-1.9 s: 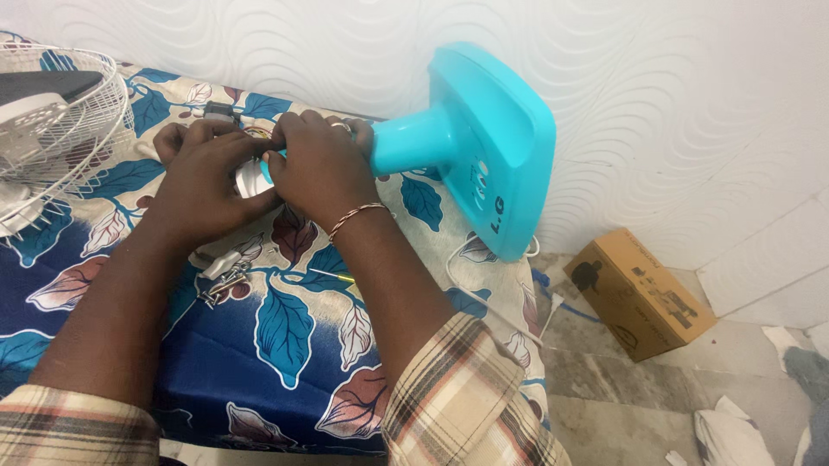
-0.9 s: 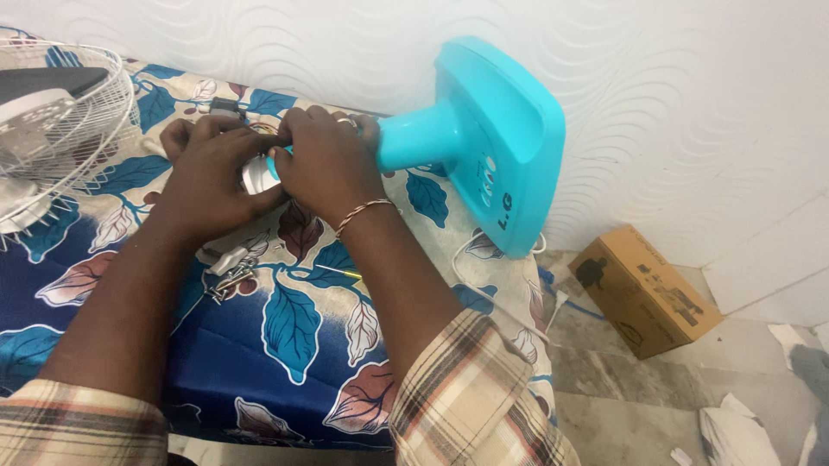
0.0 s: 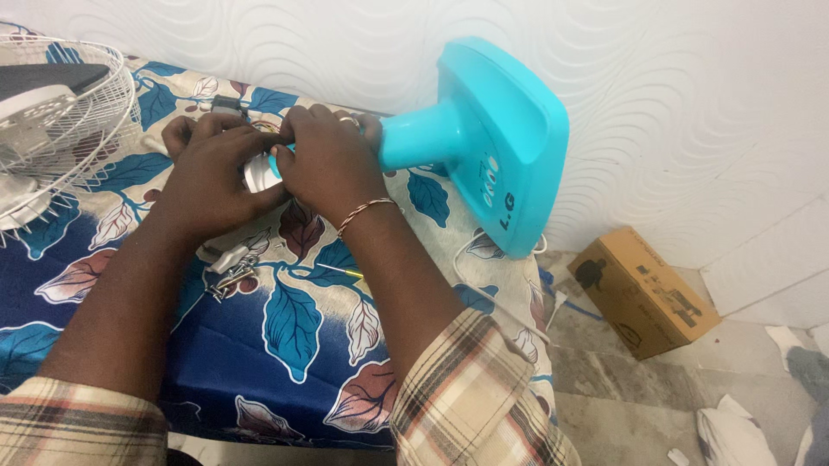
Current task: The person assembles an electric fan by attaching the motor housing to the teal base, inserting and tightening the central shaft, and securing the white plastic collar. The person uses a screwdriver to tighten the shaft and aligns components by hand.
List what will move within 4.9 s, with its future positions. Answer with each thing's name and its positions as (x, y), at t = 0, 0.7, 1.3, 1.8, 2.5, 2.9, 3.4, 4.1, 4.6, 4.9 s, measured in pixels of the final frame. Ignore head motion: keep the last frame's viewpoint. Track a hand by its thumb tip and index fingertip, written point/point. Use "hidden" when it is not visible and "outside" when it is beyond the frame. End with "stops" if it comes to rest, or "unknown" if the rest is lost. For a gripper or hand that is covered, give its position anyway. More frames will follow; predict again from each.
teal fan base with stem: (477, 141) (475, 141) (475, 141) (475, 141) (459, 140) (455, 144) (469, 135) (471, 132) (467, 136) (462, 136)
black switch with white buttons: hidden hidden hidden hidden hidden hidden hidden hidden (623, 201) (481, 253)
right hand: (275, 152)/(288, 138) (276, 153)/(288, 138) (277, 154)/(290, 138) (277, 152)/(289, 139) (286, 132)/(278, 115) (676, 259)/(676, 248) (531, 293)/(538, 295) (545, 297)/(554, 302) (635, 238)/(627, 227) (509, 276)/(528, 247)

